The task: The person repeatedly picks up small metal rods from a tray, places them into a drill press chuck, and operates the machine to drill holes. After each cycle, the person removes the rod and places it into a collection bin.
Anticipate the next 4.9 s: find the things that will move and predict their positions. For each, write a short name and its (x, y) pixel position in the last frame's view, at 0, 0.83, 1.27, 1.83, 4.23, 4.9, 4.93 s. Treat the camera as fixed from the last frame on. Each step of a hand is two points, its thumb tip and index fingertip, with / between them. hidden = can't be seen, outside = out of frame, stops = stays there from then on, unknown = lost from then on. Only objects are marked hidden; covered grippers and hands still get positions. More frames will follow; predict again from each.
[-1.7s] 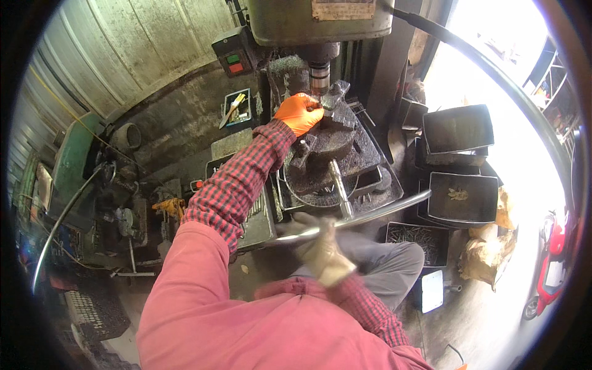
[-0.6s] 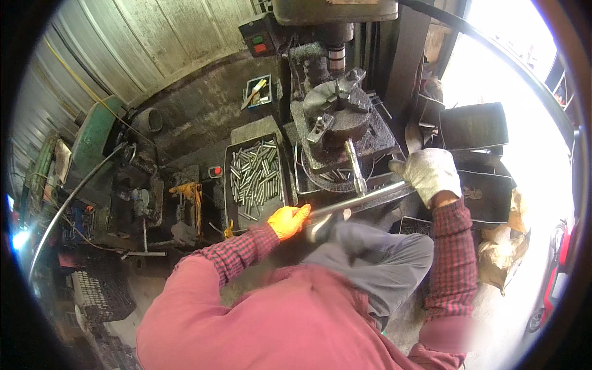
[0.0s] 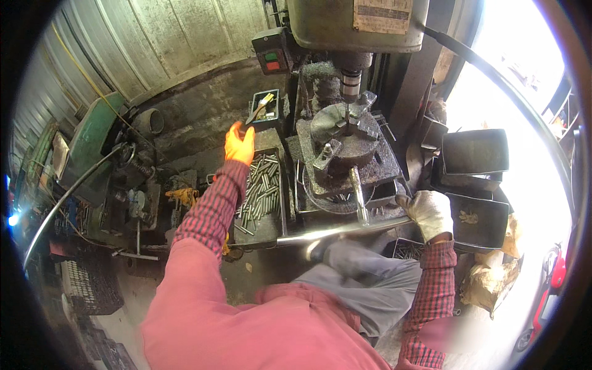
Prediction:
small wooden-handled brush: (259, 108) (258, 105) (275, 104) (260, 98) (257, 111) stops
long steel drill press feed lever: (527, 109) (527, 109) (527, 109) (527, 109) (497, 149) (493, 154) (493, 154)
left hand: (256, 132)/(243, 127) (251, 106)/(249, 106) (255, 107)/(256, 105) (247, 102)/(248, 101) (264, 227)/(259, 228) stops

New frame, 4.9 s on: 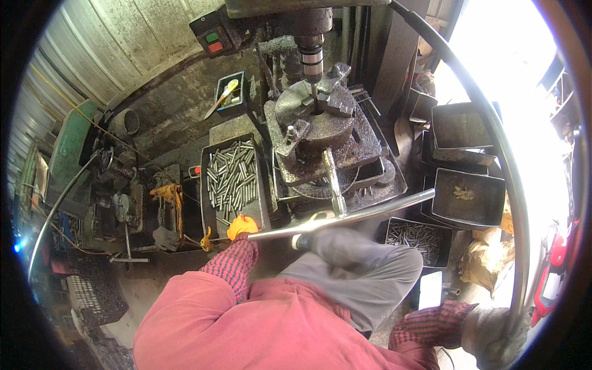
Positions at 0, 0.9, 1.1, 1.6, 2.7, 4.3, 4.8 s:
long steel drill press feed lever: (500, 134) (489, 137) (506, 139) (517, 136) (532, 121) (562, 126) hidden
left hand: (246, 217)/(243, 219) (246, 217)/(243, 220) (248, 217)/(245, 219) (250, 215)/(248, 217) (250, 215)/(249, 216) (226, 197)/(225, 191) (280, 160)/(298, 113)

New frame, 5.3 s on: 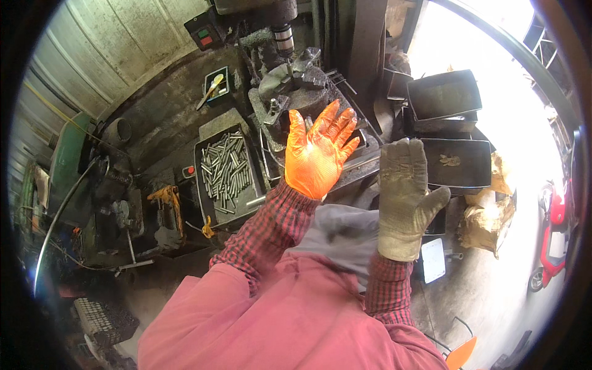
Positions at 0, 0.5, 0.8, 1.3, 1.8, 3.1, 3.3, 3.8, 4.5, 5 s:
steel T-handle chuck key: (319, 176) (319, 176) (332, 174) (330, 173) (333, 181) (322, 179) (320, 174) (329, 170) (317, 173) (330, 174)
small metal rod: hidden hidden hidden hidden (229, 188) (287, 72) (291, 73) stops
left hand: (289, 112)/(338, 105) (284, 159)/(283, 128) (288, 204)/(286, 181) (318, 203)/(308, 177) (235, 191)/(230, 186) (287, 70)/(288, 70) (291, 74)/(287, 74) (294, 79)/(291, 76) stops
right hand: (452, 192)/(416, 145) (452, 187)/(424, 151) (425, 143)/(402, 133) (358, 101)/(335, 117) (348, 184)/(349, 176) (308, 226)/(315, 211) (324, 219)/(326, 197) (337, 192)/(356, 164) (277, 203)/(274, 165) (278, 196)/(280, 180)

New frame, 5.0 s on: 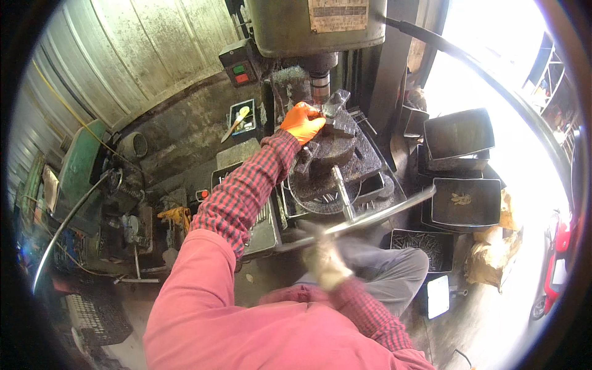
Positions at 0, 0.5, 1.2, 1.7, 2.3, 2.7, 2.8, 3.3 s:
small wooden-handled brush: (235, 123) (235, 123) (235, 123) (235, 123) (236, 123) (233, 129) (231, 123) (292, 112)
left hand: (324, 120)/(316, 118) (315, 124)/(305, 107) (283, 233)/(284, 249) (226, 147)/(211, 141) (226, 125)/(225, 122) (224, 127)/(223, 126) (223, 124)/(224, 122) (271, 116)/(274, 111)
right hand: (303, 244)/(305, 226) (377, 202)/(397, 191) (386, 185)/(400, 191) stops

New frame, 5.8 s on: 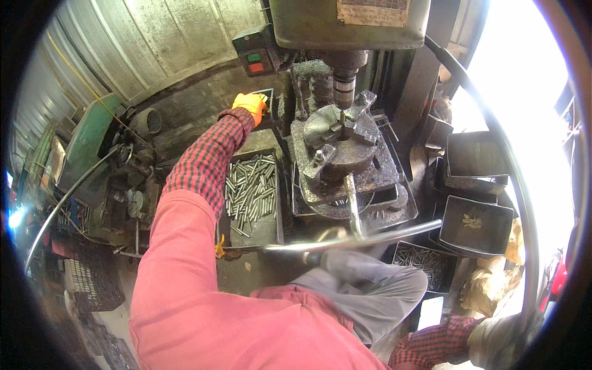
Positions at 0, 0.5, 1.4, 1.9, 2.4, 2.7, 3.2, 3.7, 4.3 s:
small wooden-handled brush: (259, 101) (261, 99) (251, 110) stops
long steel drill press feed lever: hidden hidden (504, 190) (505, 194) (526, 205) (528, 203) (529, 197) (535, 189) (552, 188)
left hand: (259, 111)/(261, 107) (254, 111)/(255, 107) (275, 169)/(276, 166) (266, 262)/(264, 256) (239, 284)/(235, 282) (245, 280)/(242, 270) (246, 277)/(243, 272) (250, 275)/(245, 266) (301, 252)/(302, 222)

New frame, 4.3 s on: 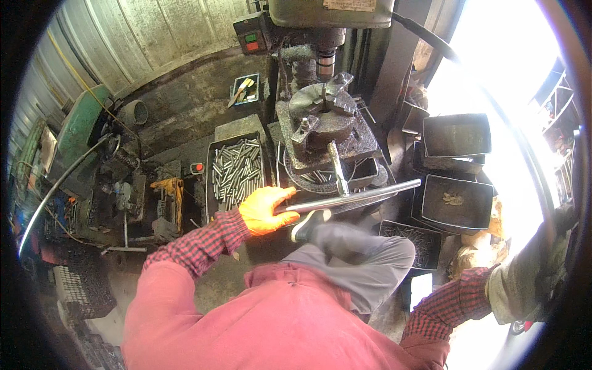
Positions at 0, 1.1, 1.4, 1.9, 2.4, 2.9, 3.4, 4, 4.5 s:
long steel drill press feed lever: (514, 128) (509, 88) stops
small metal rod: (325, 100) (325, 100) (325, 100) (326, 93) (324, 94) (279, 96) (313, 82) (324, 95) (325, 94)
left hand: (293, 217)/(291, 190) (316, 220)/(316, 200) (312, 106)/(307, 102) (328, 100)/(322, 99) (324, 98)/(321, 98) (275, 93)/(276, 90) (309, 87)/(311, 81) (323, 98)/(322, 95) (324, 99)/(321, 96)

